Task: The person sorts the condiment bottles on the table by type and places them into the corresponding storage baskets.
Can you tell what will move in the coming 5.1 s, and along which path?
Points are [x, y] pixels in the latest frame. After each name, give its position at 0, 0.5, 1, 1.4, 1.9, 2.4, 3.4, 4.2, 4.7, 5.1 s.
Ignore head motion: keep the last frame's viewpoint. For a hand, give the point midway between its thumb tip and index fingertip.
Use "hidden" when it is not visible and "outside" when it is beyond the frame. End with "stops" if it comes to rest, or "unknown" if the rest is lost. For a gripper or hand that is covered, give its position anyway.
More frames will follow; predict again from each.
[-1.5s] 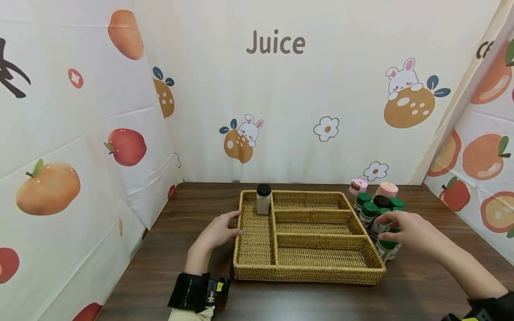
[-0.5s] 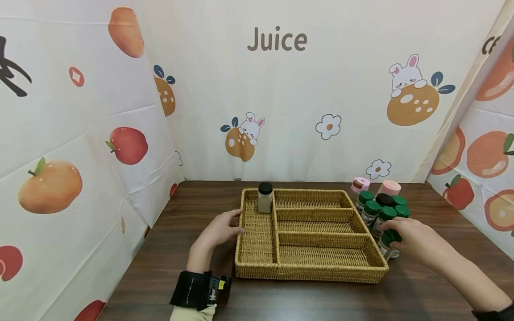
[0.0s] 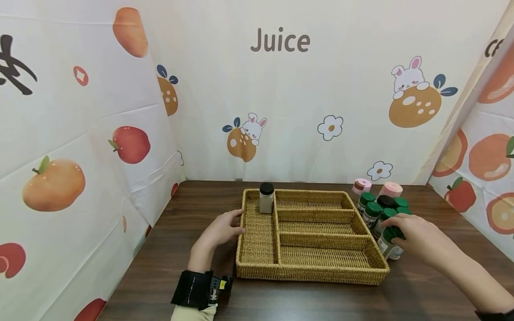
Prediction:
green-capped spice bottle: [389, 240] [387, 231] [376, 216] [354, 206] [332, 196] [316, 191] [291, 188] [282, 193] stops
right hand: [390, 237] [392, 225] [378, 209] [355, 197] [332, 187] [317, 181] [291, 179] [281, 184] [279, 187] [279, 189]

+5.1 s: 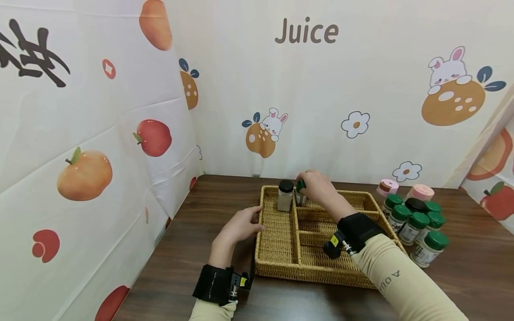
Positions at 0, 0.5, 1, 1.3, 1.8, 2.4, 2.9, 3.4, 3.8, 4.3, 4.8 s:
right hand: [299, 187] [301, 188] [310, 189] [315, 189] [325, 192] [346, 197] [361, 203] [378, 208] [389, 214] [408, 219] [431, 223]

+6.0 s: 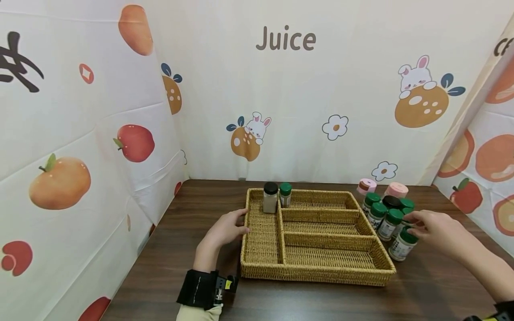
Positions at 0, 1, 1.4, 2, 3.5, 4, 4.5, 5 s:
green-capped spice bottle: [403, 243] [403, 244] [402, 241] [400, 233] [381, 214] [366, 207] [346, 200] [327, 193]
right hand: [411, 227] [412, 237] [409, 234] [407, 225] [387, 205] [370, 200] [350, 191] [330, 185]

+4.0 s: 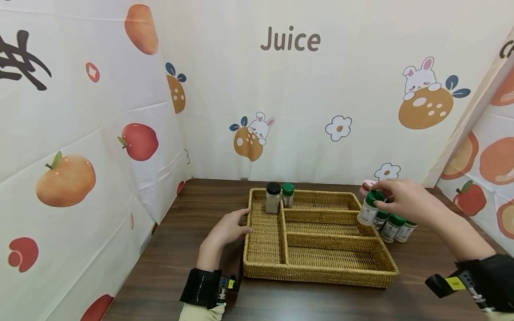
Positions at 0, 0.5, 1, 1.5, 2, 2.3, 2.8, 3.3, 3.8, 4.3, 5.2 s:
green-capped spice bottle: [370, 208] [351, 201] [331, 194] [316, 192] [304, 194] stops
right hand: [374, 201] [354, 192] [333, 186] [318, 183] [305, 188] [301, 189] [301, 190] [303, 191] [306, 189] [315, 189] [343, 189]

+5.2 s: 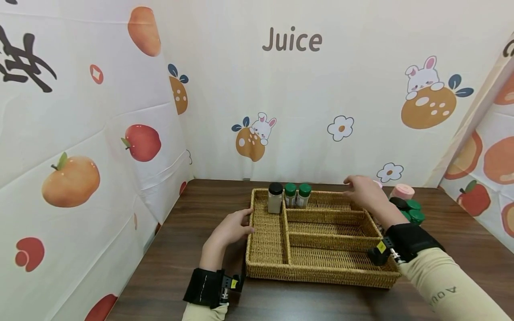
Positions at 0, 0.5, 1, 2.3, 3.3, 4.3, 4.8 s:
green-capped spice bottle: [375, 204] [375, 204] [374, 204] [372, 194] [346, 189] [317, 195] [315, 196]
right hand: [345, 190] [366, 191] [379, 205] [376, 186] [347, 180] [318, 189] [315, 190]

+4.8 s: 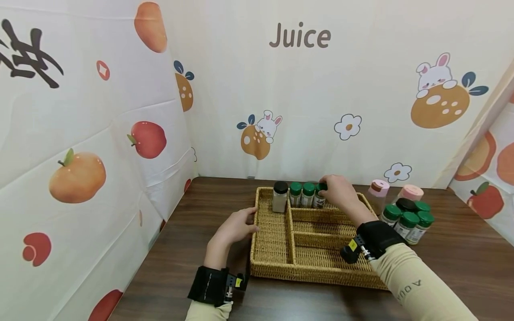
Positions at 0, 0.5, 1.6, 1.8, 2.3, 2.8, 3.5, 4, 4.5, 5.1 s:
green-capped spice bottle: [390, 216] [390, 216] [390, 216] [390, 216] [390, 216] [390, 216] [389, 220] [389, 218] [388, 211] [387, 200]
right hand: [321, 189] [323, 191] [346, 192] [352, 193] [369, 195] [382, 200] [391, 211] [389, 213] [389, 203] [383, 189]

